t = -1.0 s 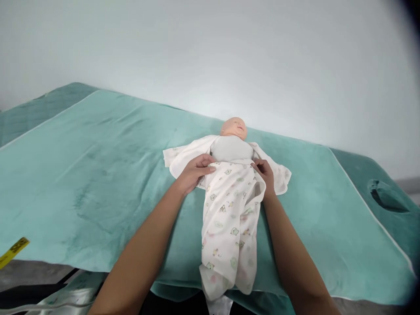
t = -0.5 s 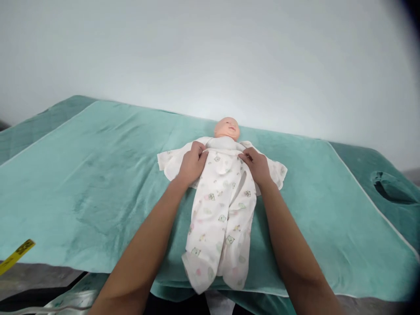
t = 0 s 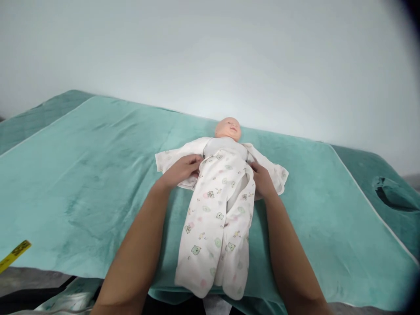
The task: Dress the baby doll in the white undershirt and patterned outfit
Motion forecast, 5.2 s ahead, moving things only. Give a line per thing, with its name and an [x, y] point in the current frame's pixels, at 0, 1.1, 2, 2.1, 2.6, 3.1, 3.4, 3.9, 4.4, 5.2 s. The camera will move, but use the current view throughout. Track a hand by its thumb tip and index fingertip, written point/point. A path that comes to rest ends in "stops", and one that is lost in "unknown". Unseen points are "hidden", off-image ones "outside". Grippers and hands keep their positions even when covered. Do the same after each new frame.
white patterned baby pants: [219, 215] [220, 217] [218, 218] [217, 219] [216, 222] [216, 221] [219, 209] stops
left hand: [205, 165]/[203, 168] [208, 176]/[202, 174] [204, 163]/[200, 165] [204, 163]/[200, 163] [211, 165]/[208, 164] [214, 160]/[208, 162] [206, 150]/[204, 150] [211, 150]/[210, 154] [215, 140]/[212, 149] [208, 171]/[213, 165]
right hand: [245, 166]/[249, 175] [245, 173]/[251, 171] [242, 173]/[239, 163] [243, 173]/[240, 167] [246, 171]/[247, 168] [239, 163]/[240, 164] [230, 144]/[236, 148] [246, 161]/[246, 167] [239, 149]/[242, 157] [244, 171]/[244, 167]

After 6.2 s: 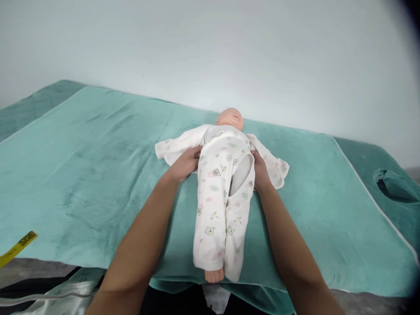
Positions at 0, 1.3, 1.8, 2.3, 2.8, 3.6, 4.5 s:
left hand: [207, 164]/[214, 154] [216, 154]/[212, 148] [218, 158]/[217, 152] [210, 153]/[209, 148] [208, 147]/[209, 149] [203, 149]/[201, 149] [199, 240]/[197, 234]
right hand: [243, 159]/[246, 156] [248, 154]/[247, 157] [247, 154]/[245, 157] [250, 152]/[241, 151] [241, 159]/[238, 158] [238, 157]/[235, 158] [246, 230]/[246, 231]

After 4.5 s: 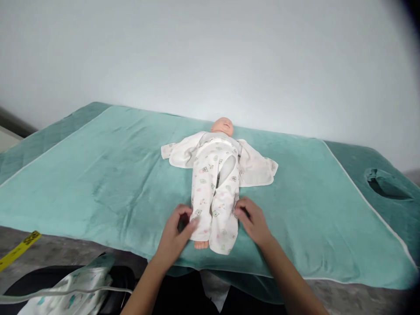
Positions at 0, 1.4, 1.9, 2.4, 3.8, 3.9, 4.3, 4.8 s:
white patterned baby pants: [213, 192] [213, 198] [208, 199] [208, 198] [219, 201] stops
white patterned baby shirt: [188, 150] [188, 150] [188, 150] [188, 150] [188, 150] [188, 150] [188, 150] [247, 159]
left hand: [196, 221]/[195, 217] [205, 248]/[203, 249] [201, 245]/[198, 252] [186, 246]/[184, 247] [199, 178]/[200, 180] [197, 184]/[198, 188] [173, 169]/[169, 163] [180, 167]/[177, 169]
right hand: [235, 214]/[236, 216] [217, 143]/[221, 142] [209, 141]/[204, 139] [206, 136]/[208, 136] unknown

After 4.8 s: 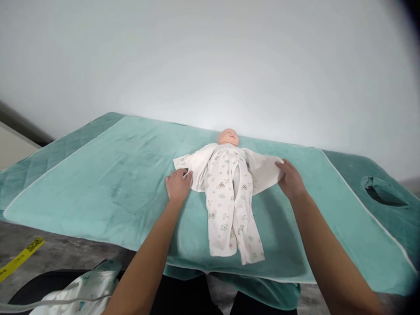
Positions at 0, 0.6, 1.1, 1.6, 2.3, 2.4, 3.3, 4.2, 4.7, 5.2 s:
white patterned baby shirt: [253, 165] [235, 167] [229, 166] [228, 172] stops
left hand: [190, 173]/[187, 174] [188, 171]/[187, 171] [244, 191]/[241, 197] [227, 143]/[230, 140] [230, 143]/[230, 147] [230, 143]/[231, 146] [229, 147]/[233, 145] [226, 156]/[228, 157] [231, 156]/[231, 158] [234, 155]/[235, 155]
right hand: [274, 161]/[277, 167] [248, 198]/[245, 193] [246, 183]/[249, 192] [234, 148]/[234, 152] [236, 144]/[235, 147] [235, 144]/[234, 146] [230, 149]/[234, 147] [229, 162]/[235, 161] [238, 156]/[238, 160] [239, 155]/[238, 158]

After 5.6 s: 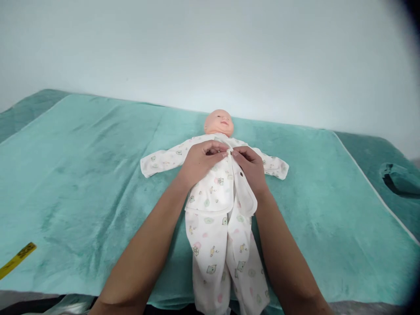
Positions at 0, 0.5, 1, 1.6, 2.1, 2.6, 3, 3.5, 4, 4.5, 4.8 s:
left hand: [228, 153]/[229, 151] [230, 154]/[227, 157] [230, 152]/[225, 155] [229, 156]/[226, 160] [224, 157]/[221, 151] [224, 157]/[220, 155] [229, 182]/[225, 182] [234, 176]/[229, 179] [233, 178]/[233, 176] [232, 178]/[233, 175] [232, 178]/[229, 175]
right hand: [234, 154]/[233, 156] [235, 155]/[234, 158] [235, 156]/[232, 158] [227, 161]/[231, 155] [226, 161]/[230, 154] [227, 160]/[232, 163] [230, 184]/[247, 190] [233, 177]/[240, 187] [235, 176]/[240, 186] [238, 171]/[239, 182] [233, 185]/[235, 176]

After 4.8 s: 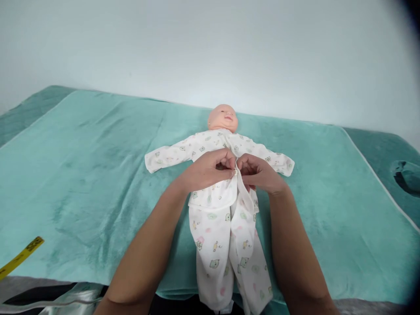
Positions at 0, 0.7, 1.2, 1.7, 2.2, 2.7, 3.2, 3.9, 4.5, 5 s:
white patterned baby pants: [224, 237] [224, 237] [224, 237] [224, 237] [224, 237] [224, 237] [225, 230] [226, 247] [226, 256] [226, 256]
white patterned baby shirt: [224, 167] [223, 167] [223, 168] [224, 167] [227, 168] [234, 172] [233, 180] [233, 180] [225, 168] [226, 169]
left hand: [236, 174]/[233, 172] [227, 176]/[230, 173] [229, 174]/[231, 171] [234, 169]/[236, 166] [228, 183]/[228, 186] [228, 211]/[235, 207] [216, 293]/[232, 280] outside [154, 162]/[149, 160] [131, 150]/[129, 147]
right hand: [236, 181]/[239, 172] [231, 178]/[242, 171] [234, 176]/[240, 170] [235, 174]/[238, 169] [235, 185]/[243, 188] [259, 214]/[249, 209] [254, 298]/[244, 289] outside [280, 163]/[284, 166] [297, 145]/[297, 149]

